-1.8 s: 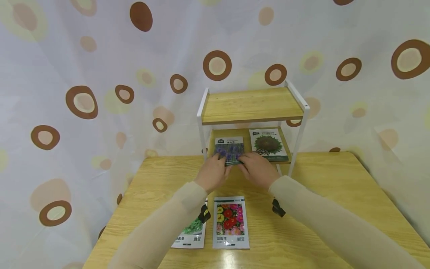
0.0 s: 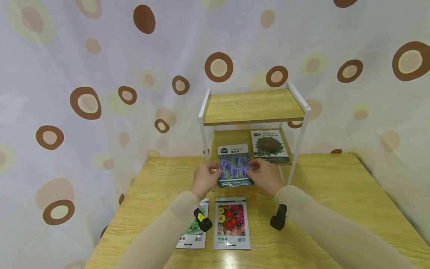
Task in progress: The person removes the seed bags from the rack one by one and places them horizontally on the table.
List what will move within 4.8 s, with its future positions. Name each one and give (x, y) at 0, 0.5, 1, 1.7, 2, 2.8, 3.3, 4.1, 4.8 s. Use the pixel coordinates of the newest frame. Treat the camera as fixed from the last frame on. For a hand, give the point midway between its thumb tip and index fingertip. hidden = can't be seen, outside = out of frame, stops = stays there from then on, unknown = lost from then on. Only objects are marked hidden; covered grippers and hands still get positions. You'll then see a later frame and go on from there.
lavender seed bag: (234, 165) (234, 168) (235, 171) (237, 176) (241, 179) (258, 194) (264, 203) (270, 216) (271, 223)
left hand: (226, 166) (226, 169) (227, 173) (229, 178) (232, 181) (247, 193) (253, 197) (258, 208) (261, 220)
right hand: (251, 165) (251, 167) (252, 169) (254, 173) (258, 176) (274, 190) (281, 196) (283, 208) (283, 215)

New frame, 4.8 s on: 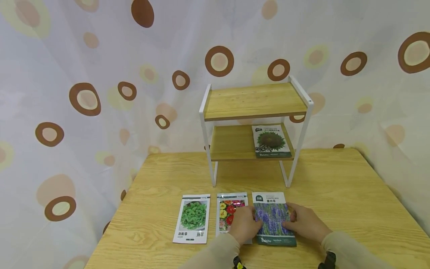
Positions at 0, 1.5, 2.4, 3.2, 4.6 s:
left hand: (263, 215) (263, 220) (265, 208) (256, 170) (263, 145)
right hand: (285, 210) (285, 210) (286, 209) (281, 180) (278, 145)

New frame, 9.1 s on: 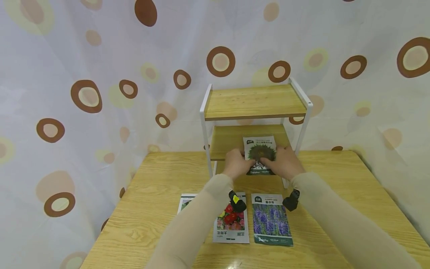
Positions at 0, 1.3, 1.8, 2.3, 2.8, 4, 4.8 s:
sunflower seed bag: (261, 155) (259, 167) (262, 172) (265, 177) (271, 186) (293, 206) (304, 213)
left hand: (253, 156) (248, 166) (251, 171) (254, 175) (259, 182) (278, 200) (290, 210)
right hand: (272, 152) (272, 163) (275, 167) (277, 172) (281, 180) (301, 194) (311, 202)

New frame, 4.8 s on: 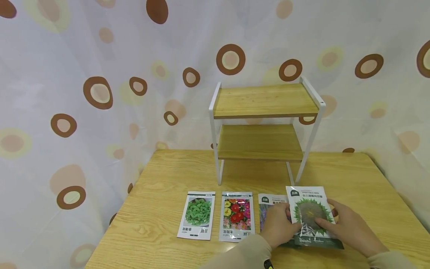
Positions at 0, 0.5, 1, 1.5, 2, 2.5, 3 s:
sunflower seed bag: (313, 216) (323, 222) stops
left hand: (299, 212) (311, 220) (315, 226) (317, 233) stops
right hand: (320, 205) (331, 210) (334, 215) stops

